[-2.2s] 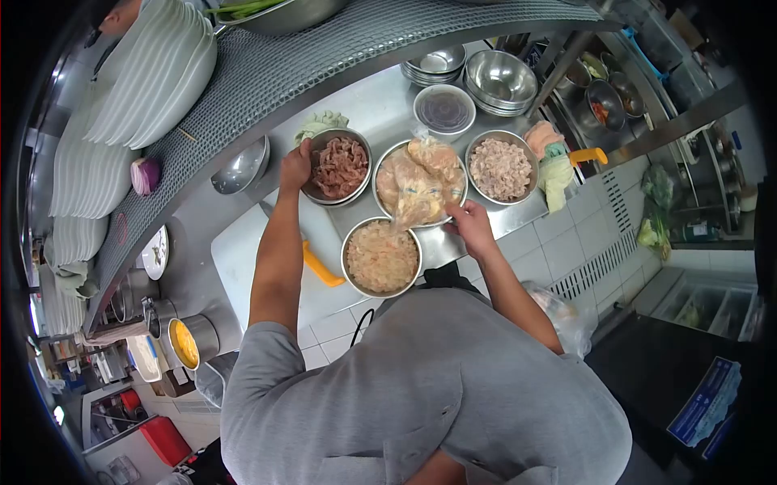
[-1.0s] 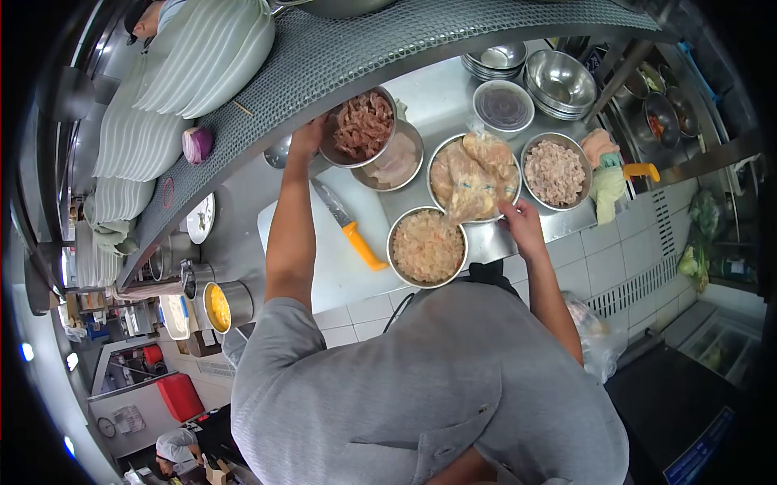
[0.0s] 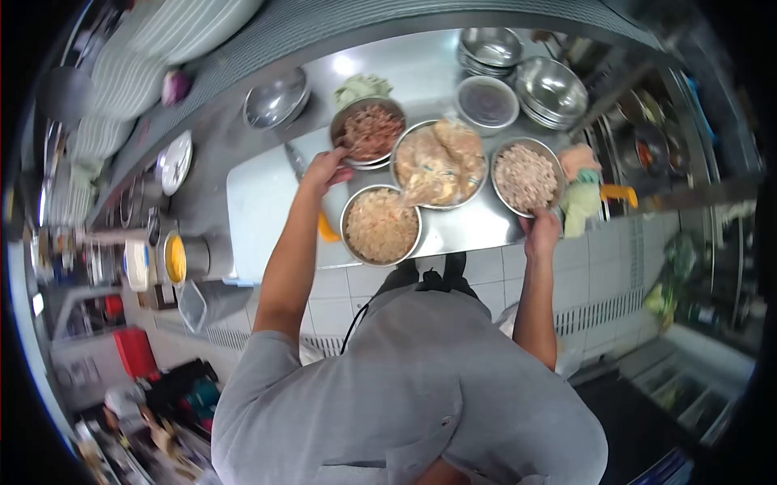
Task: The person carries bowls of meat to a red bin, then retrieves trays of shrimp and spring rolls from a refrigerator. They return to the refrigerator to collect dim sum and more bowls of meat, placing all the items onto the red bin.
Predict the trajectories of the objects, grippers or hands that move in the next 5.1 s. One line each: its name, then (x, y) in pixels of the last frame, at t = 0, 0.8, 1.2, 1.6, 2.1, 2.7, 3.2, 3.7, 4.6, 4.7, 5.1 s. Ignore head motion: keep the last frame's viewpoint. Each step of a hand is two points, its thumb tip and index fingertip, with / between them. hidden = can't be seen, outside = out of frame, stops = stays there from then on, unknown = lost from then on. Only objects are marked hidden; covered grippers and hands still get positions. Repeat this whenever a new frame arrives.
steel bowl of red sliced meat: (368, 130) (196, 220) (243, 233) (233, 221) (227, 229) (229, 237) (234, 245) (239, 253) (250, 289) (252, 293) (256, 305)
steel bowl of pale meat fillets: (370, 164) (224, 244) (267, 257) (252, 243) (251, 238) (248, 261) (251, 254) (253, 247) (247, 312) (249, 311) (259, 297)
steel bowl of pale diced meat: (528, 177) (264, 253) (274, 251) (266, 237) (266, 237) (283, 208) (248, 238) (244, 290) (285, 317) (287, 315) (293, 322)
steel pot of bagged chicken pieces: (439, 164) (439, 164) (439, 164) (439, 164) (439, 164) (439, 164) (439, 164) (438, 162) (386, 116) (375, 129) (310, 145)
left hand: (345, 146)/(347, 154) (177, 250)/(184, 245) (231, 257)/(239, 255) (222, 249)/(237, 249) (229, 254)/(235, 253) (218, 259)/(222, 263) (226, 259)/(228, 250) (231, 296)/(239, 284) (273, 341)/(272, 338) (278, 338)/(276, 336) (283, 325)/(282, 327)
right hand: (535, 203)/(534, 203) (296, 250)/(298, 247) (285, 249)/(290, 249) (385, 245)/(382, 247) (410, 205)/(417, 218) (285, 205)/(290, 200) (236, 227)/(247, 232) (461, 185)/(461, 189) (400, 148)/(407, 140) (389, 153)/(386, 150) (322, 154)/(319, 152)

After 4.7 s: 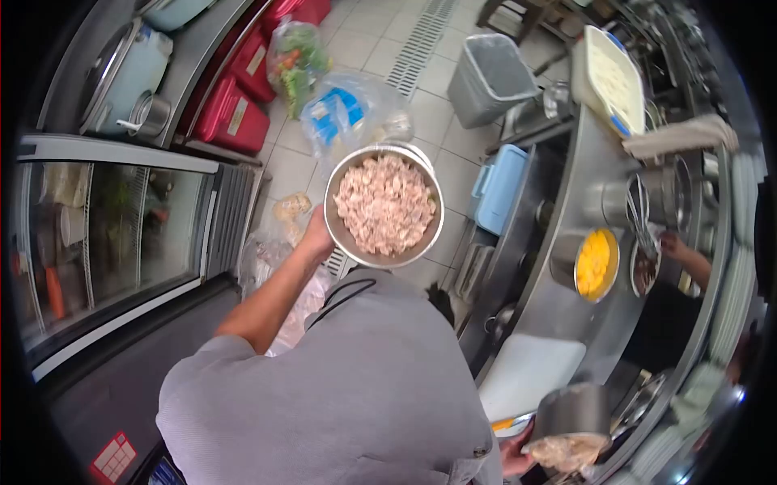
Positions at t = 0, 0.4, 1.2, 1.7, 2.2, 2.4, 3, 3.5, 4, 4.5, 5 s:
steel bowl of red sliced meat: (435, 172) (411, 162) hidden hidden hidden hidden hidden hidden hidden hidden hidden
steel bowl of pale meat fillets: (403, 149) (429, 164) hidden hidden hidden hidden hidden hidden hidden hidden hidden
steel pot of bagged chicken pieces: (568, 434) (596, 305) (607, 34) outside outside outside outside outside outside outside outside
left hand: (346, 202)/(352, 193) (367, 215)/(366, 202) unknown
right hand: (536, 444)/(542, 428) (580, 325)/(583, 315) (615, 46)/(611, 45) outside/(611, 3) outside outside outside outside outside outside outside

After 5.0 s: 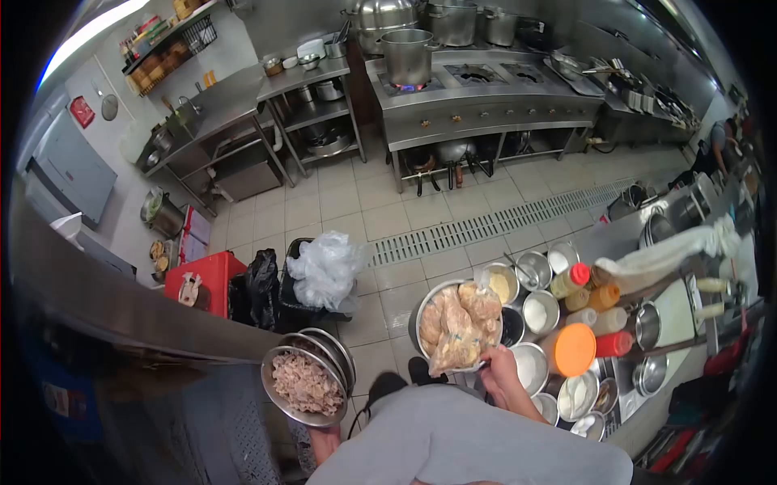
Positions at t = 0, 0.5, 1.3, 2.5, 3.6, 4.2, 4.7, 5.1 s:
steel bowl of red sliced meat: hidden hidden hidden hidden hidden (220, 204) (211, 218) (194, 228)
steel bowl of pale meat fillets: hidden hidden hidden hidden hidden (215, 210) (205, 223) (196, 239)
steel bowl of pale diced meat: hidden hidden hidden hidden hidden (218, 181) (211, 194) (187, 200)
steel pot of bagged chicken pieces: (458, 324) (430, 195) (344, 119) (220, 248) stops
steel pot of bagged yellowish meat: (189, 290) (189, 290) (189, 290) (189, 290) (218, 281) stops
right hand: (481, 354)/(481, 343) (441, 200)/(444, 195) (350, 112)/(350, 112) (214, 235)/(213, 236) (208, 283)/(208, 289) (208, 246)/(216, 247) (186, 218)/(191, 219) (183, 209)/(185, 211)

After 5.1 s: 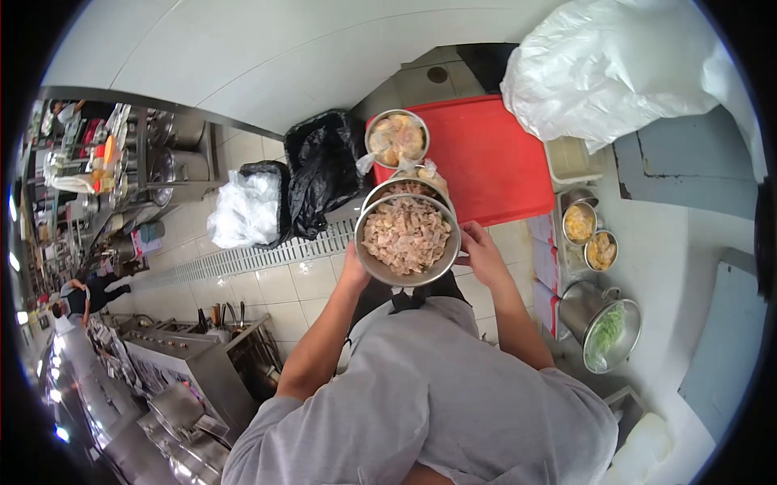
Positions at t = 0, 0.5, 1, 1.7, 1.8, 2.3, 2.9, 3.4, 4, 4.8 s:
steel bowl of red sliced meat: (408, 189) (477, 159) hidden hidden hidden hidden hidden hidden hidden hidden
steel bowl of pale meat fillets: (416, 173) (476, 152) hidden hidden hidden hidden hidden hidden hidden hidden
steel bowl of pale diced meat: (408, 239) (484, 192) (461, 161) (455, 165) (455, 165) (455, 165) (455, 165) hidden hidden hidden
left hand: (376, 235)/(380, 223) (447, 195)/(445, 186) (307, 302)/(306, 301) (268, 357)/(270, 355) (243, 346)/(245, 343) (216, 333)/(219, 335) (145, 247)/(148, 246) (126, 159)/(129, 154) (118, 103)/(122, 99) (121, 65)/(123, 62)
right hand: (459, 228)/(456, 226) (505, 208)/(504, 197) (474, 176)/(473, 169) (356, 271)/(357, 271) (314, 275)/(316, 275) (263, 234)/(266, 236) (193, 199)/(197, 198) (215, 185)/(220, 184) (198, 103)/(200, 105) (228, 60)/(226, 61)

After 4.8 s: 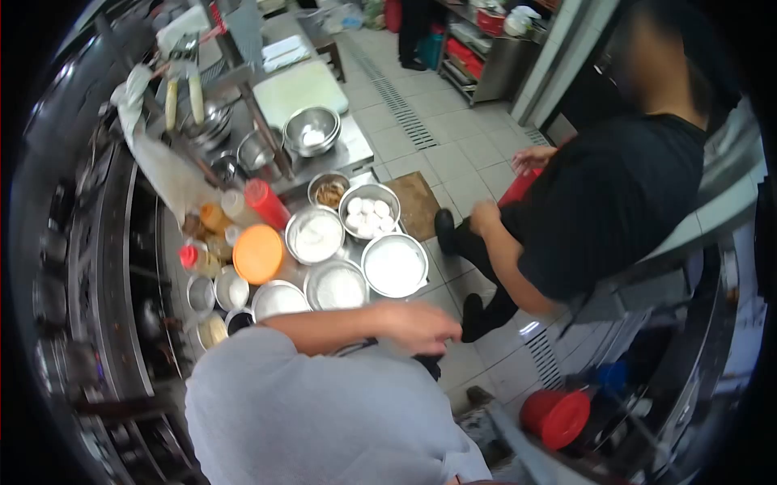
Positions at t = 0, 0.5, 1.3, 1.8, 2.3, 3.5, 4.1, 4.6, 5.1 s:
left hand: (442, 346)/(453, 336) (479, 274)/(475, 263) (468, 71)/(467, 65) (395, 58)/(388, 60) (319, 47)/(310, 47) (314, 38)/(308, 41) (319, 59)/(317, 64) (327, 1)/(325, 3) (325, 9)/(324, 11)
right hand: (438, 407)/(437, 407) (523, 299)/(523, 299) (510, 206)/(512, 208) (466, 64)/(467, 64) (391, 62)/(388, 65) (357, 53)/(360, 54) (362, 21)/(362, 23) (384, 30)/(384, 31) (372, 10)/(372, 12)

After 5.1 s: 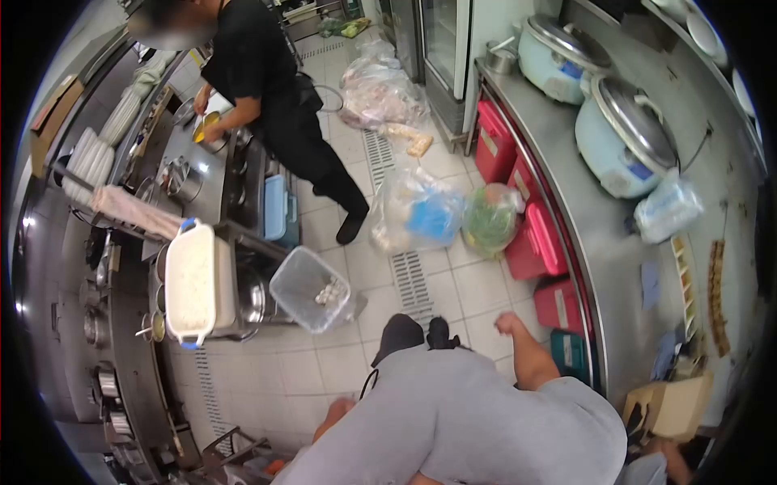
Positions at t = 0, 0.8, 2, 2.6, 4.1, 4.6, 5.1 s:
glass refrigerator door: (444, 48) (444, 48) (444, 48) (444, 48) (507, 31) (493, 29) (475, 28)
gray refrigerator door with red sticker: (404, 30) (404, 30) (404, 30) outside (425, 3) stops
left hand: (355, 399)/(355, 398) (346, 112)/(347, 108) (314, 67)/(312, 70) (323, 10)/(323, 10) outside unknown
right hand: (497, 327)/(496, 327) (464, 226)/(465, 230) outside outside outside unknown

